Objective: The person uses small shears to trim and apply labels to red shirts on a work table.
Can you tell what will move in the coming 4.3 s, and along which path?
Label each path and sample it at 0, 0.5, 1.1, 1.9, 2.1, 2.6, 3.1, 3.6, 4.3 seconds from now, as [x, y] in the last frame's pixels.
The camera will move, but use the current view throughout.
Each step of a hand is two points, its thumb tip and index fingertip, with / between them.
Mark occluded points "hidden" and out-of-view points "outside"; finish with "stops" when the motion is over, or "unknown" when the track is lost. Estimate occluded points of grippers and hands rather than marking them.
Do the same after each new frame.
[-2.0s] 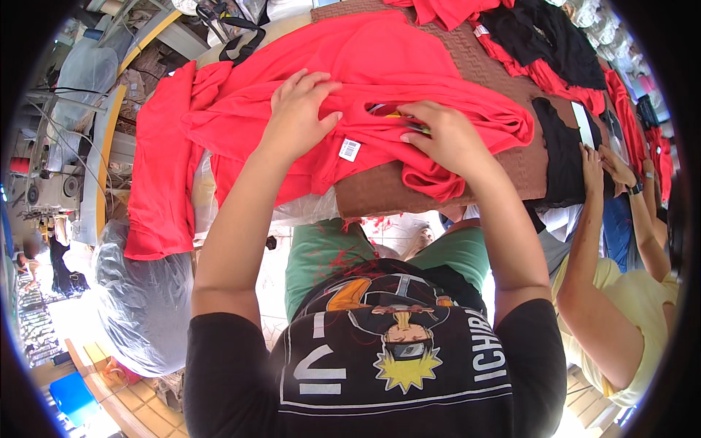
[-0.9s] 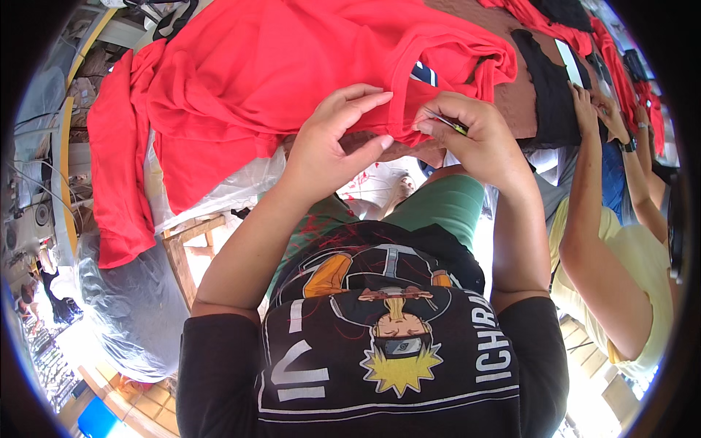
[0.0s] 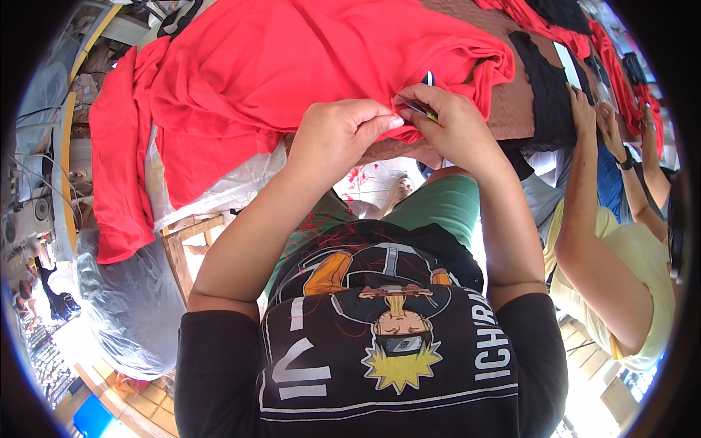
red sleeveless shirt: [334, 71] [328, 69] [327, 70] [324, 74] [325, 73] [323, 73] [316, 86] stops
small yellow thread snips: [422, 109] [432, 115] [422, 129] [414, 131] [418, 132] [413, 135] [460, 100] [497, 96] [385, 148]
left hand: [393, 122]/[387, 118] [387, 115]/[371, 121] [391, 117]/[375, 122] [395, 119]/[375, 120] [396, 119]/[375, 120] [394, 122]/[378, 125] [155, 87]/[213, 103] [325, 135]/[328, 120] [339, 200]/[345, 192]
right hand: [406, 113]/[402, 98] [420, 129]/[420, 105] [414, 139]/[414, 121] [408, 140]/[411, 125] [411, 140]/[415, 127] [408, 143]/[413, 128] [457, 114]/[457, 86] [476, 109]/[475, 87] [389, 158]/[375, 142]

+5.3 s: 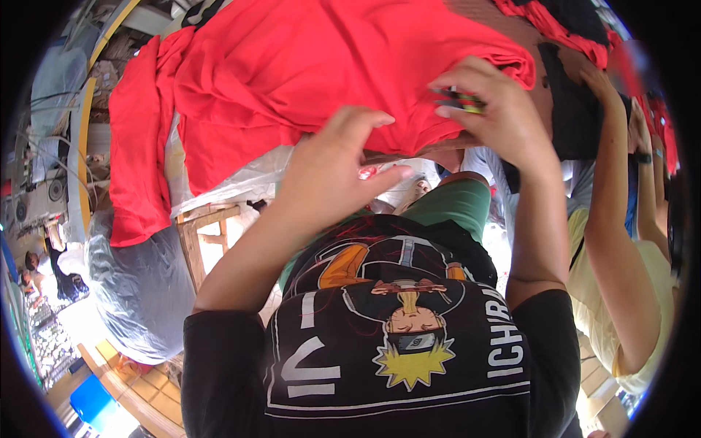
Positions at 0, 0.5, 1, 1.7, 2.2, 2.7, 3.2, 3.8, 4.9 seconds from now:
red sleeveless shirt: [356, 82] [367, 59] [396, 94] [338, 64] [338, 64] [338, 64] [338, 64] [338, 64] [327, 70]
small yellow thread snips: [462, 102] [413, 96] [435, 67] [500, 75] [561, 91] [517, 54] [492, 69] [490, 68] [512, 68]
left hand: [396, 158]/[379, 120] [368, 121]/[355, 97] [372, 143]/[373, 84] [211, 56]/[200, 38] [288, 132]/[310, 122] outside/[300, 412] outside outside [374, 115]/[355, 90]
right hand: [449, 112]/[438, 85] [401, 104]/[396, 87] [401, 69]/[413, 66] [539, 387]/[532, 374] [521, 78]/[509, 74] [496, 49]/[491, 45] [484, 70]/[485, 59] [483, 69]/[484, 59] [498, 60]/[513, 49]

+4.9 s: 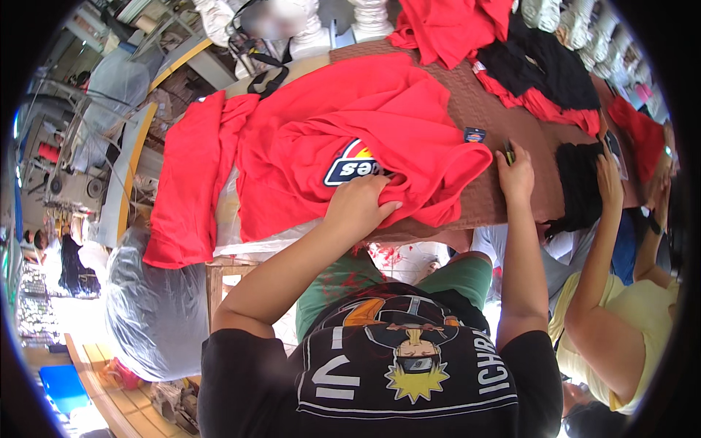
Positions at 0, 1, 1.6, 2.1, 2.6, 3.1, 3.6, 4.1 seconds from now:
red sleeveless shirt: [367, 162] [349, 35] [380, 181] [379, 177] [363, 160] [379, 170] [360, 184] [364, 145]
small yellow thread snips: [509, 157] [525, 171] [513, 154] [516, 140] [493, 141] [496, 160] [506, 152] [514, 144]
left hand: [398, 201]/[386, 180] [121, 5]/outside [284, 159]/[277, 149] [371, 181]/[369, 171] [364, 227]/[380, 229] [307, 175]/[292, 159] [151, 121]/[185, 115] [259, 175]/[266, 177]
right hand: [498, 151]/[511, 139] [568, 5]/outside [505, 152]/[515, 147] [517, 135]/[516, 130] [497, 133]/[492, 128] [480, 157]/[486, 153] [573, 67]/[564, 70] [509, 136]/[520, 134]

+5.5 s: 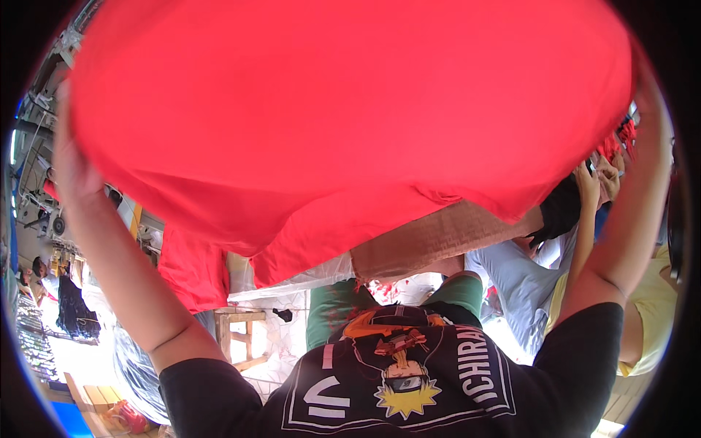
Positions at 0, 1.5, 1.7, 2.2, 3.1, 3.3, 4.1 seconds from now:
red sleeveless shirt: [350, 99] [367, 207] [369, 206] [313, 156] [201, 233] stops
red sleeveless shirt: [329, 230] [329, 230] [329, 230] [329, 230] [329, 230] [329, 230] [356, 182]
left hand: [95, 86]/[122, 66] [275, 235]/[255, 224] [281, 260]/[264, 269] [84, 220]/[88, 201] [219, 300]/[194, 293] [249, 243]/[228, 223] [199, 189]/[216, 178]

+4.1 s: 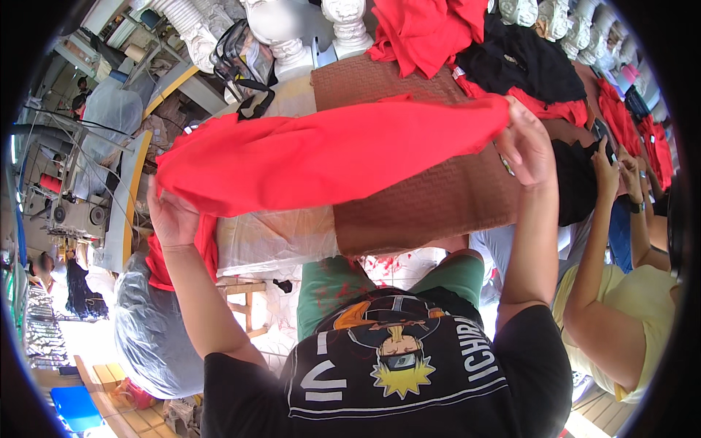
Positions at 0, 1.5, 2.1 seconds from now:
red sleeveless shirt: [334, 153] [362, 170] [385, 149]
small yellow thread snips: [506, 163] [499, 147] [409, 195]
left hand: [168, 171]/[187, 158] [254, 186]/[244, 178] [368, 216]/[375, 202]
right hand: [495, 107]/[482, 106] [502, 152]/[507, 146] [390, 207]/[385, 186]

